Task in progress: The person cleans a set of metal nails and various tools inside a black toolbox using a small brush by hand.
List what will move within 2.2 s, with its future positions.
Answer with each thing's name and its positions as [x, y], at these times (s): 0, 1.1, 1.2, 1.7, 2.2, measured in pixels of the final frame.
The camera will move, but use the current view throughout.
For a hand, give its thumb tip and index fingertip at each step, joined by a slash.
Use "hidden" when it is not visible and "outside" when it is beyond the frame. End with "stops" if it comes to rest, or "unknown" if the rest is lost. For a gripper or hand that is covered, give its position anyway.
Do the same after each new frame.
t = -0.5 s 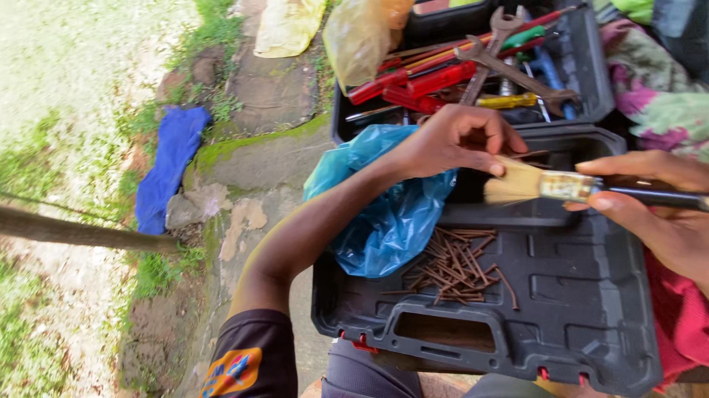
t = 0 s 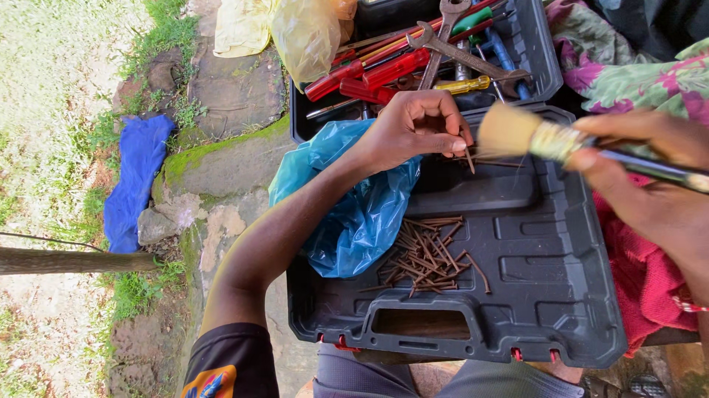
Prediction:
small paintbrush with black handle: [576, 146] [686, 260] outside [511, 87] [511, 80]
rusty nail: [469, 158] [475, 161] [472, 158] [461, 142] [452, 128]
left hand: [463, 144]/[456, 136] [486, 142]/[500, 133] [484, 112]/[494, 98] [444, 71]/[451, 61] [454, 109]/[457, 98]
right hand: [572, 159]/[575, 133] [642, 291]/[664, 247] [682, 242]/outside [565, 78]/[511, 20] outside

